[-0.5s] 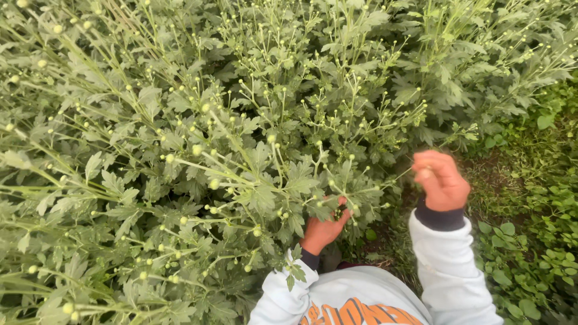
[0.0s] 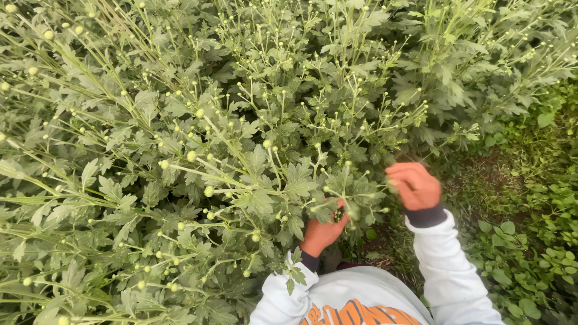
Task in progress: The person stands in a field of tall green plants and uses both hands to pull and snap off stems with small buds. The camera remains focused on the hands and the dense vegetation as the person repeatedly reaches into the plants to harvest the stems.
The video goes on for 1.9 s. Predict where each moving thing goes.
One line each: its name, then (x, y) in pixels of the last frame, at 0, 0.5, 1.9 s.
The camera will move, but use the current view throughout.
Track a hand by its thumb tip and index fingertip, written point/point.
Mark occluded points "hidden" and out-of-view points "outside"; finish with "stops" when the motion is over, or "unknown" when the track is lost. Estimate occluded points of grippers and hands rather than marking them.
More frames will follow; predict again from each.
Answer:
leafy green stem with small buds: (346, 196) (352, 192) (370, 191)
left hand: (347, 216)/(344, 210) (359, 216)/(358, 206) (375, 216)/(375, 212)
right hand: (390, 178)/(391, 180) (381, 178)/(387, 175) (382, 218)/(389, 216)

